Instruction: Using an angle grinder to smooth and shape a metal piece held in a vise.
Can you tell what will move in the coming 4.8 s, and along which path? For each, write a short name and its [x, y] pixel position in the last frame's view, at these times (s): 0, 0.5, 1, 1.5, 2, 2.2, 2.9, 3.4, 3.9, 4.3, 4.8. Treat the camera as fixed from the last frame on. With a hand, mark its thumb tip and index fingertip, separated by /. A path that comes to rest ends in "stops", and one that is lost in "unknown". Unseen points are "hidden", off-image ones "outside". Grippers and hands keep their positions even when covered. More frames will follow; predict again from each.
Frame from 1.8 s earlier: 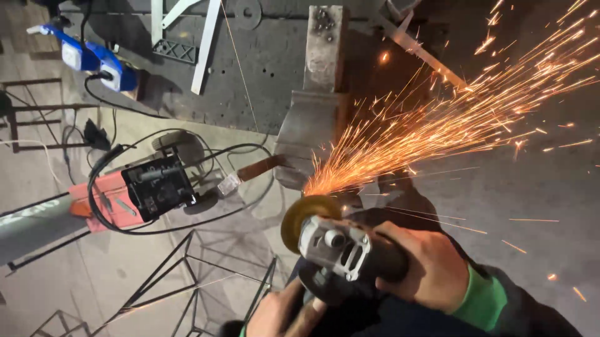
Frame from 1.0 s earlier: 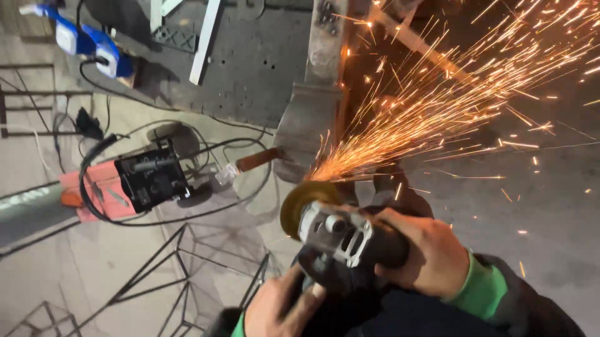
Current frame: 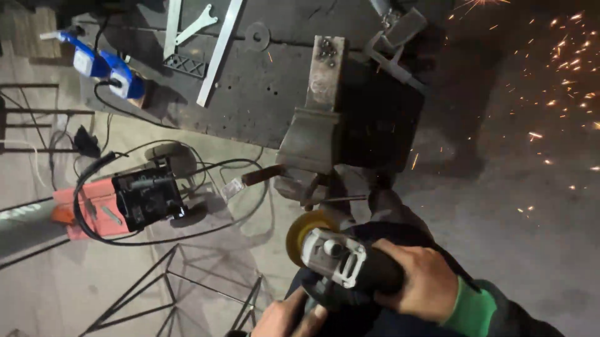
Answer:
angle grinder with yellow disc: [339, 258] [356, 203] [317, 183] [308, 190] [308, 193] [317, 188] [368, 211] [339, 228] [341, 226] [334, 229] [307, 250]
left hand: [317, 313]/[309, 283] [349, 306]/[347, 261] [365, 236]/[341, 204] [362, 222]/[336, 208] [359, 226]/[337, 213] [368, 229]/[349, 213] [340, 278]/[340, 238] [313, 260]/[315, 237] [312, 255]/[313, 232] [308, 261]/[311, 241] [280, 268]/[293, 257]
right hand: [379, 297]/[369, 246] [389, 230]/[370, 192] [363, 174]/[325, 173] [349, 171]/[310, 181] [349, 175]/[315, 180] [357, 172]/[321, 174] [408, 232]/[385, 187] [351, 251]/[358, 219] [355, 252]/[369, 221] [356, 261]/[364, 235] [311, 302]/[328, 265]

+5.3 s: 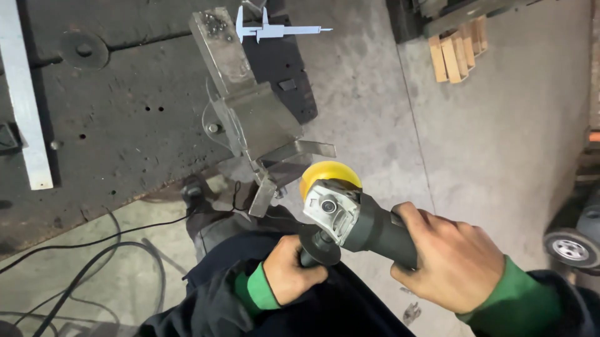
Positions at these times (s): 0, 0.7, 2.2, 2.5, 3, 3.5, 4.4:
angle grinder with yellow disc: [349, 217] [351, 210] [369, 259] [392, 299] outside outside [88, 12]
small dark metal piece: [288, 84] [288, 84] [288, 84] [288, 84] [288, 84] [295, 73] [337, 159]
left hand: [324, 273]/[333, 257] [328, 274]/[337, 256] [343, 313]/[346, 279] outside/[337, 305] outside [123, 78]/[44, 52] [74, 217]/[50, 216]
right hand: [401, 265]/[402, 218] [407, 267]/[409, 210] [371, 276]/[390, 229] [387, 297]/[389, 248] outside [290, 93]/[291, 71] [358, 160]/[348, 151]

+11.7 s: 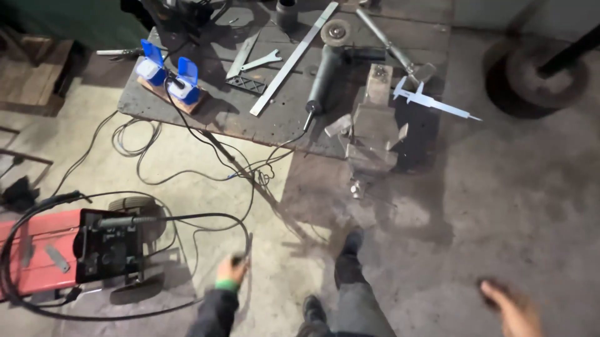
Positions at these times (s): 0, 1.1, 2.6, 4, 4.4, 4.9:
angle grinder with yellow disc: [327, 67] [327, 67] [327, 67] [323, 74] [287, 79] [338, 162]
long steel ruler: [294, 58] [287, 74] [396, 155] [274, 107] stops
small dark metal piece: [487, 291] [428, 261] [411, 207] [395, 169] stops
try square with black handle: [247, 84] [224, 119] [251, 101] stops
left hand: [246, 246]/[241, 240] [261, 119]/[249, 112] [324, 163]/[327, 143] [328, 113]/[309, 102] [272, 108]/[273, 101] [296, 235]/[325, 215]
right hand: [492, 292]/[483, 283] [441, 274]/[439, 272] [404, 228]/[402, 221] [398, 217]/[408, 218] [413, 263]/[418, 262] [317, 262]/[345, 218]

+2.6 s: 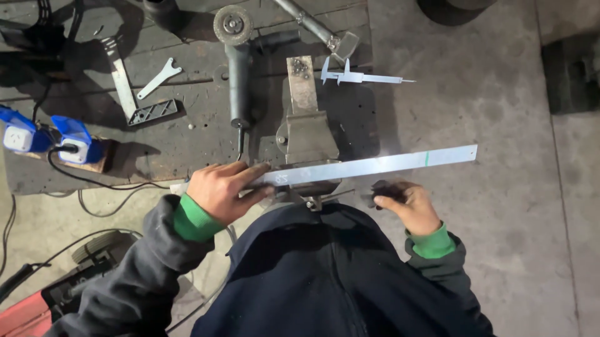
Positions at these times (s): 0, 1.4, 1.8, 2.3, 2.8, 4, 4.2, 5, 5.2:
angle grinder with yellow disc: [238, 64] [235, 50] [181, 88] [272, 274] [381, 255] [380, 215] [379, 215] [393, 208] [397, 214]
long steel ruler: [352, 168] [181, 134] stops
small dark metal piece: [382, 192] [357, 133] [357, 133] [357, 133] [357, 133] hidden hidden hidden hidden
left hand: [271, 191]/[267, 164] [260, 74]/[231, 65] [187, 102]/[183, 89] [271, 276]/[295, 230] [324, 282]/[313, 268] [327, 251]/[313, 254] [330, 249]/[316, 251] [333, 248]/[323, 248] [336, 248]/[326, 250]
right hand: [380, 201]/[377, 191] [372, 168]/[382, 164] [396, 228]/[400, 224] [299, 316]/[315, 254] [403, 305]/[423, 272] [419, 284]/[431, 238] [421, 284]/[433, 239] [442, 288]/[451, 243] [444, 291]/[451, 244]

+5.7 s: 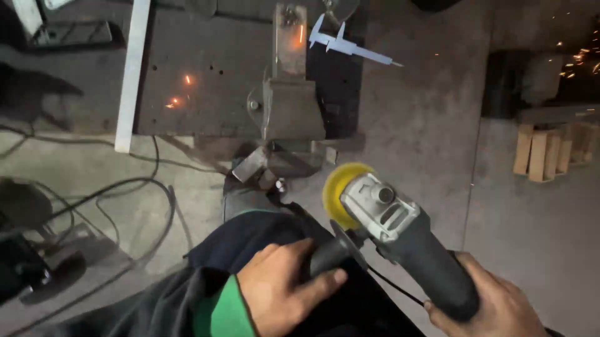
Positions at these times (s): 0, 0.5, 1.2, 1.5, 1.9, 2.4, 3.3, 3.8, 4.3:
angle grinder with yellow disc: [396, 225] [398, 200] [405, 208] [408, 205] [406, 214] [404, 205] [406, 199] stops
left hand: [339, 275]/[317, 269] [358, 265]/[333, 267] [389, 273]/[353, 270] [401, 264]/[357, 250] [398, 279]/[363, 272] [394, 271]/[357, 270] [398, 270]/[359, 270] [401, 270]/[359, 270] [410, 267]/[370, 261]
right hand: [433, 304]/[442, 260] [443, 285]/[450, 233] [442, 272]/[438, 226] [438, 270]/[436, 224] [441, 273]/[436, 226] [437, 266]/[432, 219] [435, 267]/[433, 221] [426, 268]/[427, 219] [430, 267]/[429, 220]

